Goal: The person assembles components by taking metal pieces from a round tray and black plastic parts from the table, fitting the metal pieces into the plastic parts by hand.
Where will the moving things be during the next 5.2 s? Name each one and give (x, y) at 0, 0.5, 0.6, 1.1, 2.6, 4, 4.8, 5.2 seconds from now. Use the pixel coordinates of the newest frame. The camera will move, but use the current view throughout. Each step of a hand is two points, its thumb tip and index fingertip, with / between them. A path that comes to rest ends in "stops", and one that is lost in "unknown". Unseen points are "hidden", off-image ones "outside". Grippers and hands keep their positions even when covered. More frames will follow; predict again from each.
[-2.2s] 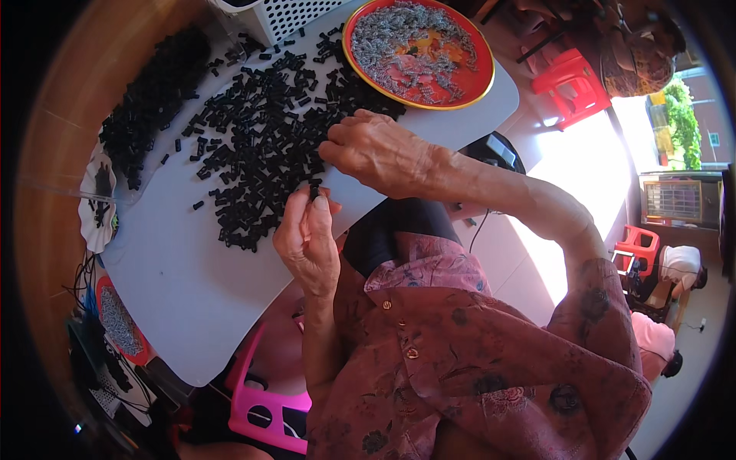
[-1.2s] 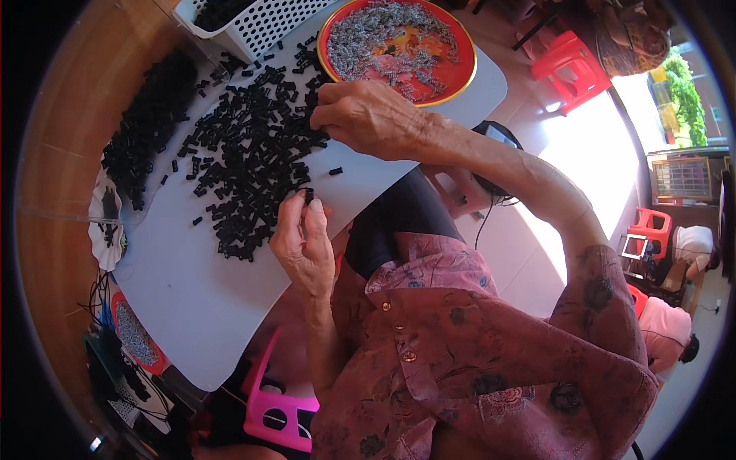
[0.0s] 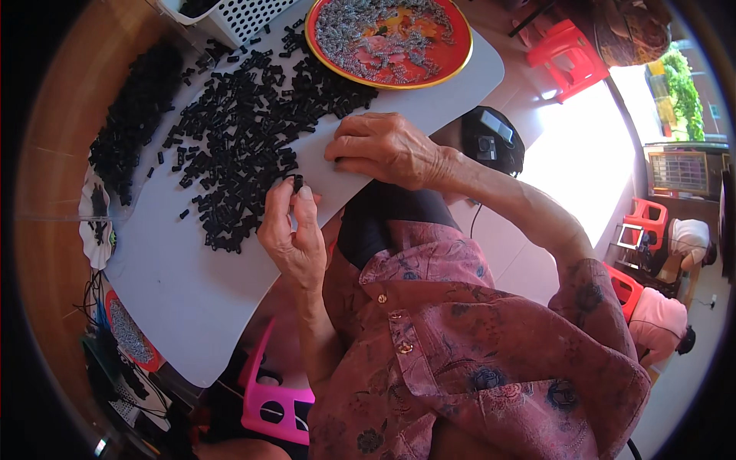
small black plastic part: (339, 160) (340, 160) (337, 154) (305, 165) (302, 182) (306, 187) (295, 171) (301, 166)
left hand: (302, 190)/(298, 180) (304, 190)/(298, 180) (305, 189)/(300, 180) (306, 189)/(302, 181) (303, 194)/(316, 195) (309, 194)/(316, 192) (305, 188)/(307, 178) (300, 181)/(305, 168)
right hand: (347, 168)/(335, 159) (349, 164)/(338, 155) (346, 158)/(336, 150) (309, 159)/(294, 157) (310, 177)/(300, 173) (316, 183)/(307, 178) (321, 191)/(285, 164) (313, 189)/(286, 156)

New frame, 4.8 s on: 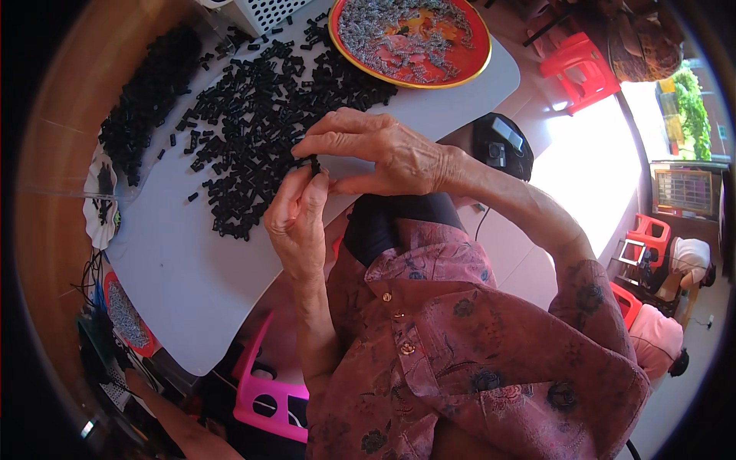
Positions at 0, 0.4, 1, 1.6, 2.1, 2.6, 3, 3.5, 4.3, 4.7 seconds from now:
small black plastic part: hidden hidden hidden hidden hidden hidden hidden (310, 144) (328, 154) (327, 157)
left hand: (321, 178)/(323, 169) (316, 170)/(321, 158) (300, 171)/(315, 160) (307, 166)/(335, 160) (324, 169)/(344, 163) (334, 168)/(344, 167) (337, 167)/(345, 169) (297, 155)/(328, 151) (329, 159)/(335, 156) (326, 166)/(337, 173)
right hand: (337, 182)/(303, 151) (328, 180)/(304, 144) (320, 190)/(307, 157) outside (243, 105)/(236, 98) (247, 95)/(243, 92) (246, 114)/(249, 105) (312, 146)/(308, 142) (344, 152)/(335, 142) (404, 43)/(401, 38)

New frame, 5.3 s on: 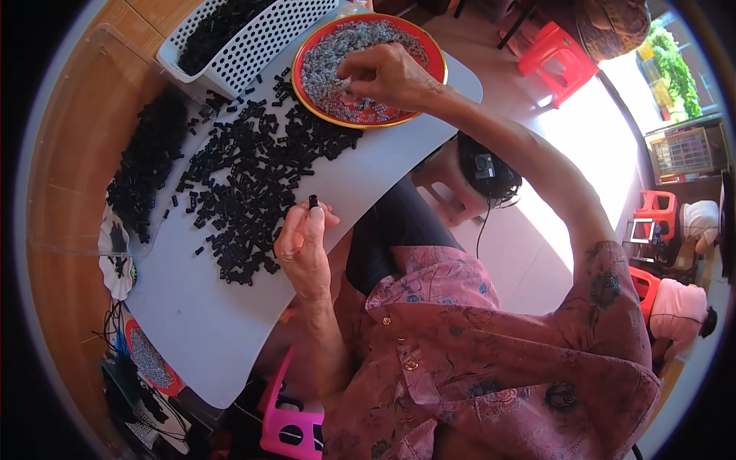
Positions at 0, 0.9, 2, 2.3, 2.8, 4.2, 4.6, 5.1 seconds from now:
small black plastic part: (313, 201) (305, 198) (299, 210) stops
small metal spring: (344, 84) (295, 194) hidden hidden hidden hidden hidden hidden
small black plastic part: hidden hidden hidden hidden (293, 188) (292, 205) (293, 206) (299, 204)
left hand: (317, 210)/(324, 208) (309, 207)/(318, 201) (301, 217)/(306, 212) (305, 216)/(307, 209) (301, 218)/(305, 210) (295, 219)/(307, 213) (292, 218)/(300, 213) (290, 216)/(296, 201)
right hand: (350, 90)/(351, 81) (309, 192)/(301, 187) (280, 167)/(261, 168) (279, 172)/(258, 170) (300, 188)/(288, 180) (316, 219)/(279, 191) (309, 226)/(285, 201) (306, 211)/(285, 190)

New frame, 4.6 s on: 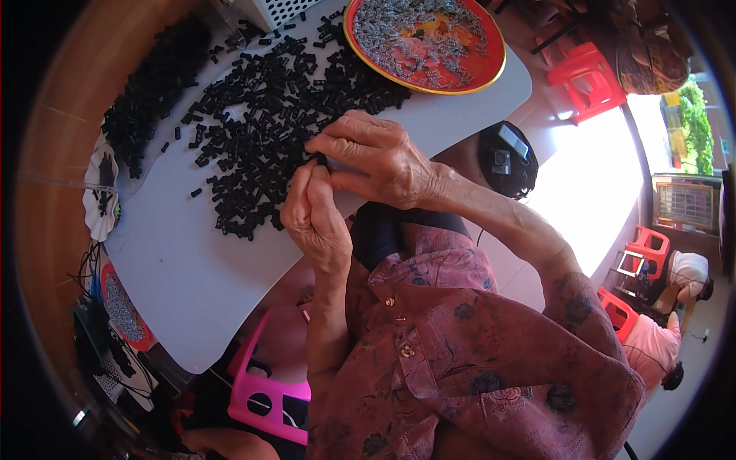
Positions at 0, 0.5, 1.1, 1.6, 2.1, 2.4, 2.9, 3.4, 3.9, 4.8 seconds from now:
small black plastic part: hidden hidden hidden hidden (322, 157) (318, 160) (314, 164) (309, 171) (319, 163) (319, 167)
small metal spring: hidden hidden hidden hidden hidden hidden hidden hidden (321, 145) (313, 162)
left hand: (315, 170)/(323, 167) (315, 167)/(322, 152) (328, 173)/(334, 155) (329, 172)/(334, 156) (328, 165)/(317, 153) (324, 166)/(316, 152) (312, 173)/(313, 160) (308, 177)/(308, 168) (320, 176)/(319, 162) (320, 173)/(326, 159)
right hand: (333, 183)/(313, 148) (333, 165)/(318, 136) (235, 98)/(225, 100) (264, 117)/(248, 116) (331, 150)/(321, 145) (329, 156)/(324, 151) (391, 69)/(383, 60) (405, 58)/(404, 49) (339, 138)/(324, 137) (317, 159)/(322, 157)

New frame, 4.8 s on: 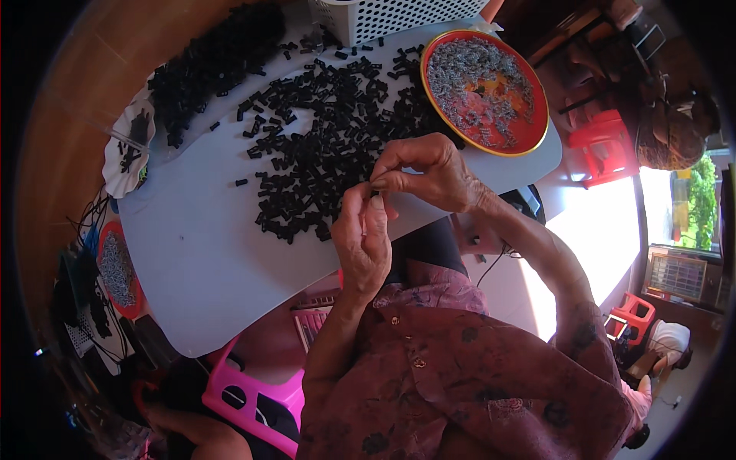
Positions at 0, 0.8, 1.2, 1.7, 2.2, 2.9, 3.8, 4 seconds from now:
small black plastic part: (375, 192) (394, 197) (379, 192) (373, 188) (374, 185) (387, 190) (387, 191) (381, 188)
small black plastic part: hidden hidden hidden hidden (395, 169) (391, 180) (390, 187) (384, 178)
left hand: (376, 198)/(380, 186) (391, 212)/(388, 197) (378, 201)/(380, 191) (375, 191)/(373, 181) (375, 195)/(375, 182) (384, 199)/(386, 189) (385, 197)/(389, 186) (377, 195)/(383, 186)
right hand: (379, 186)/(380, 185) (326, 153)/(319, 147) (394, 168)/(385, 159) (413, 177)/(407, 169) (402, 170)/(390, 163) (399, 179)/(391, 173) (398, 193)/(387, 172) (394, 201)/(382, 167)

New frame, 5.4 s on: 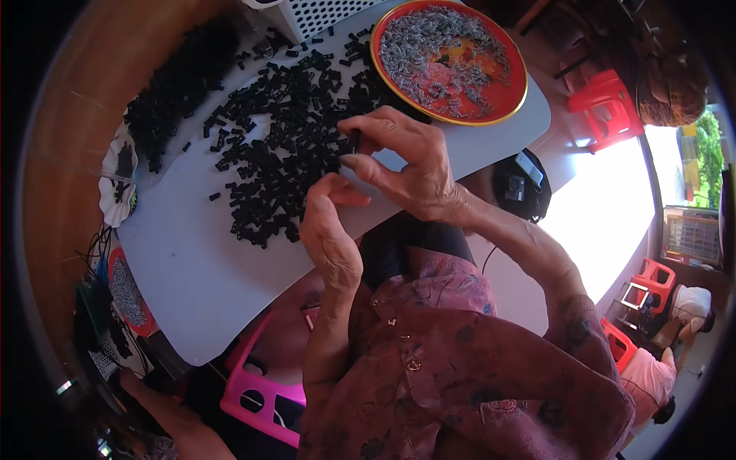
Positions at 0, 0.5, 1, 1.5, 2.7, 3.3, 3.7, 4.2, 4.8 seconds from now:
small black plastic part: hidden hidden (278, 149) (343, 172) (349, 180) (349, 179) (335, 182) stops
small metal spring: hidden hidden hidden hidden (405, 80) (348, 174) hidden hidden hidden
small black plastic part: hidden hidden hidden hidden hidden hidden (365, 142) (344, 155) (341, 174)
left hand: (320, 196)/(345, 176) (347, 198)/(359, 183) (333, 191)/(351, 181) (336, 181)/(347, 170) (339, 191)/(343, 179) (351, 188)/(354, 176) (329, 190)/(347, 183) stops
right hand: (349, 160)/(348, 119) (264, 103)/(249, 89) (295, 146)/(277, 141) (358, 169)/(345, 163) (411, 84)/(407, 79) (361, 172)/(349, 167) (385, 137)/(376, 134) (358, 159)/(348, 151) (347, 164)/(339, 162)

